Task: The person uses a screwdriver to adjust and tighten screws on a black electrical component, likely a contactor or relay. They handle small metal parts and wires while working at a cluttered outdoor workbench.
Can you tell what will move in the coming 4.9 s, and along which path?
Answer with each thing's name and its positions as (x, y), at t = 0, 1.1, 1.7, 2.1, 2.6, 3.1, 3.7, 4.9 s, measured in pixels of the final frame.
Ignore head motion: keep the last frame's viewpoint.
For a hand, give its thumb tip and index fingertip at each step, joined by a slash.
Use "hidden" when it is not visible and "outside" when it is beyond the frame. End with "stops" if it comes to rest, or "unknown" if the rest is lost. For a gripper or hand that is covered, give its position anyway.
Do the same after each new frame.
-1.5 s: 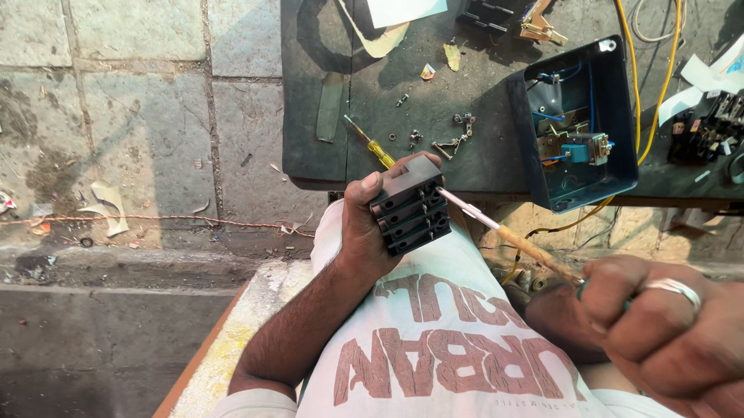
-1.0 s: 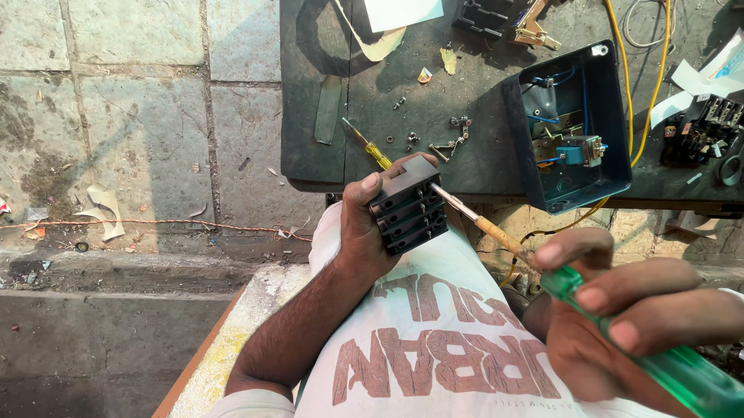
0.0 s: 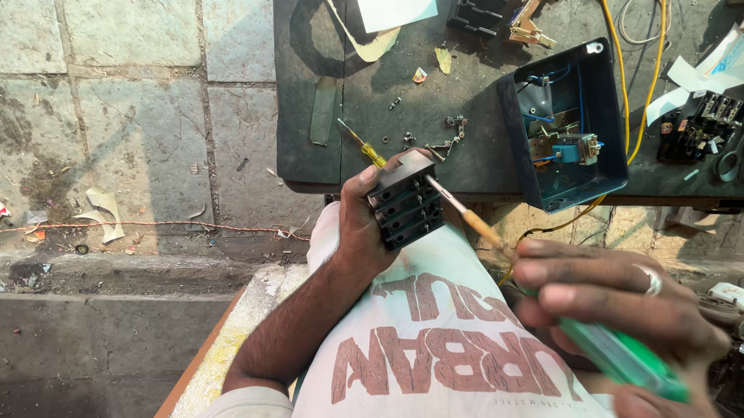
black plastic contactor housing: (406, 202) (406, 207) (413, 208) (400, 201) (389, 201) (396, 199) (405, 197) (409, 195)
green-handled screwdriver: (514, 258) (522, 275) (534, 266) (527, 269) (527, 257) (532, 267) (525, 262) (517, 247)
left hand: (369, 174)/(424, 159) (370, 169)/(424, 160) (379, 164)/(433, 159) (366, 158)/(419, 153) (354, 158)/(410, 152) (359, 159)/(414, 153) (361, 153)/(424, 149) (371, 159)/(406, 152)
right hand: (569, 342)/(562, 275) (526, 358)/(597, 362) (532, 323)/(579, 303) (537, 334)/(550, 295) (516, 357)/(577, 393) (546, 346)/(570, 301) (525, 317)/(606, 338) (561, 340)/(569, 272)

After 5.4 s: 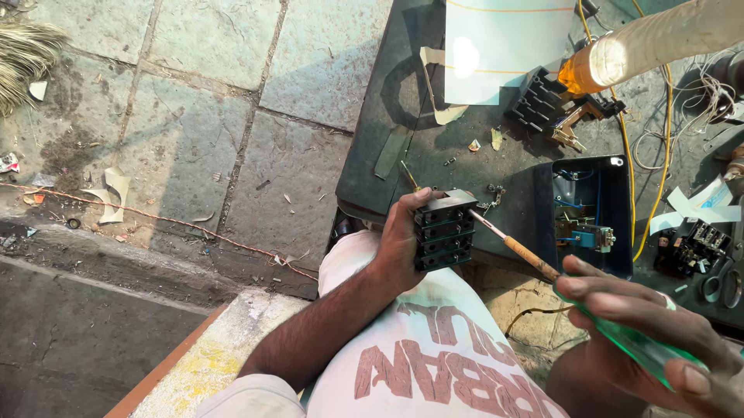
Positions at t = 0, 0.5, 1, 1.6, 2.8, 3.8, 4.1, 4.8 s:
black plastic contactor housing: (444, 231) (440, 226) (444, 226) (438, 216) (434, 221) (433, 221) (435, 224) (447, 219)
green-handled screwdriver: (557, 279) (549, 267) (568, 269) (562, 239) (568, 272) (559, 267) stops
left hand: (421, 190)/(454, 194) (417, 187)/(451, 191) (433, 194)/(461, 193) (420, 192)/(441, 175) (400, 193)/(436, 181) (400, 184)/(433, 184) (402, 188)/(437, 189) (437, 205)/(444, 184)
right hand: (564, 321)/(648, 313) (563, 304)/(630, 317) (646, 319)/(593, 288) (595, 279)/(607, 242) (612, 311)/(592, 281) (568, 280)/(589, 258) (574, 280)/(593, 259) (575, 284)/(591, 266)

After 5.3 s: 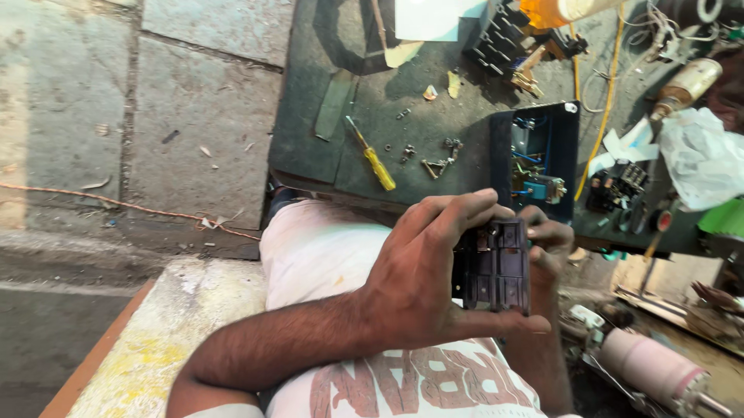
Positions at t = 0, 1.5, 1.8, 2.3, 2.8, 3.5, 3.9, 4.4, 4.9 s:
black plastic contactor housing: (494, 266) (434, 132) (399, 88) (417, 94) (424, 111) (459, 130) stops
green-handled screwdriver: (546, 255) (504, 197) (507, 184) (518, 137) (521, 159) stops
small metal contact strip: hidden hidden hidden hidden hidden (478, 211) (480, 222) (509, 230) (495, 247)
small screw: hidden hidden hidden hidden hidden hidden hidden (520, 225) (513, 260)
left hand: (526, 332)/(476, 195) (452, 155)/(426, 98) (429, 89)/(396, 74) (437, 102)/(407, 61) (444, 86)/(418, 57) (449, 224)/(521, 162) (456, 233)/(532, 183) (489, 240)/(520, 198) (480, 252)/(487, 228)
right hand: (534, 255)/(527, 236) (484, 217)/(497, 202) (472, 209)/(485, 192) (430, 152)/(433, 137) (425, 146)/(434, 142) (487, 213)/(507, 214) (479, 227)/(504, 220) (517, 237)/(527, 221) (504, 262)/(530, 254)

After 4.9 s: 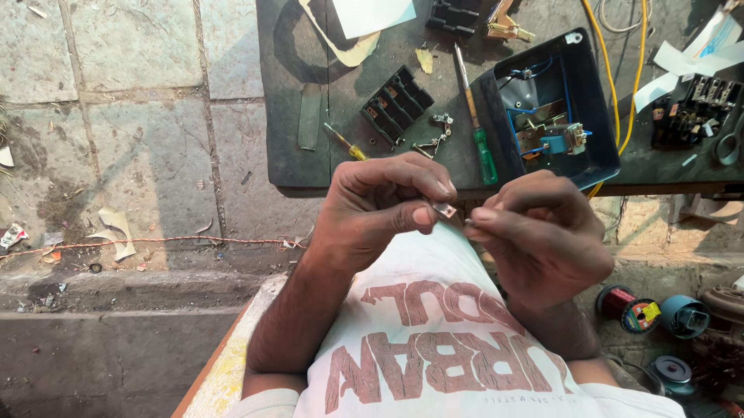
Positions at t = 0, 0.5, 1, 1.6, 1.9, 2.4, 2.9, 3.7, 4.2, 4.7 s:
small metal contact strip: (445, 210) (453, 221) (451, 223) (454, 238) (455, 242) (445, 234) (447, 226) (450, 228) (436, 221) (437, 206)
left hand: (428, 218)/(434, 193) (435, 232)/(438, 211) (433, 235)/(434, 214) (435, 250)/(437, 228) (434, 257)/(440, 227) (426, 242)/(431, 219) (426, 234)/(434, 212) (430, 236)/(436, 212) (422, 230)/(425, 207) (424, 214)/(425, 190)
right hand: (464, 224)/(482, 211) (450, 225)/(467, 219) (445, 228)/(461, 214) (443, 231)/(461, 217) (439, 231)/(460, 219) (442, 232)/(455, 217) (449, 222)/(459, 209) (446, 223)/(459, 213) (438, 226)/(454, 208) (435, 211)/(448, 191)

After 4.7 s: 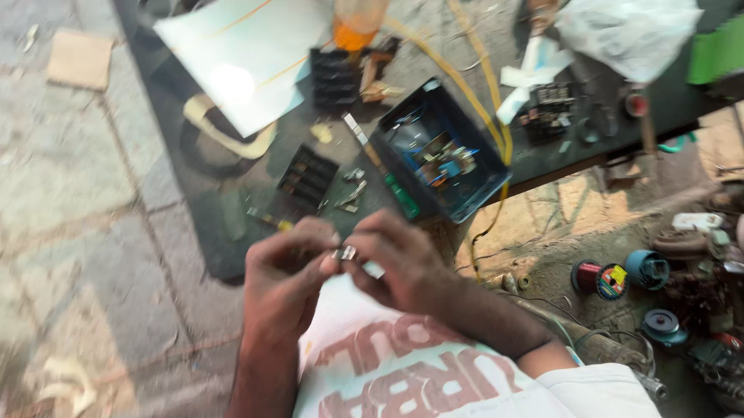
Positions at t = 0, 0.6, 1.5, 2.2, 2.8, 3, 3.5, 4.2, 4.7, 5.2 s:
small metal contact strip: (345, 253) (344, 243) (333, 240) (340, 246) (334, 233) (328, 232) (324, 237) (303, 211) (290, 209) (302, 204)
small screw: hidden hidden (366, 240) (374, 231) stops
left hand: (336, 264)/(331, 242) (325, 260)/(328, 240) (327, 255)/(323, 233) (335, 254)/(324, 237) (340, 241)/(329, 220) (337, 244)/(326, 215) (326, 247)/(331, 224) (302, 228)/(296, 203) (290, 217)/(289, 198) (305, 219)/(294, 200)
right hand: (345, 258)/(348, 237) (345, 256)/(355, 235) (366, 235)/(368, 225) (377, 228)/(379, 218) stops

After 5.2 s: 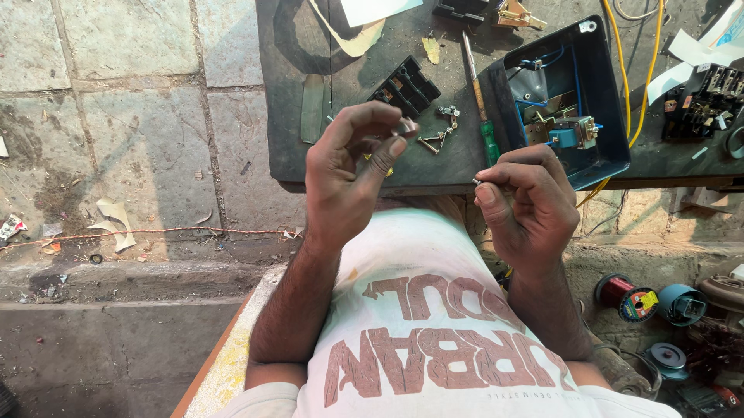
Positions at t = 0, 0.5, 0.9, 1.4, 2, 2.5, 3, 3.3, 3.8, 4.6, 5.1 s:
small metal contact strip: (406, 128) (432, 177) (436, 189) (442, 194) (432, 213) (437, 199) (437, 188) (444, 194) (447, 185) (454, 191) (452, 189)
small screw: (477, 181) (442, 178) hidden hidden hidden hidden hidden hidden hidden hidden hidden
left hand: (403, 145)/(399, 120) (423, 182)/(427, 163) (427, 193)/(430, 172) (431, 199)/(437, 175) (422, 218)/(425, 195) (423, 210)/(430, 188) (420, 202)/(429, 173) (425, 206)/(431, 182) (423, 202)/(430, 172) (430, 204)/(434, 180) (427, 203)/(433, 179)
right hand: (483, 184)/(488, 173) (445, 185)/(454, 169) (439, 188)/(452, 172) (438, 194)/(453, 178) (426, 208)/(448, 194) (422, 209)/(444, 199) (434, 203)/(448, 188) (451, 194)/(464, 184) (440, 198)/(451, 191) (433, 203)/(459, 190) (435, 201)/(456, 183)

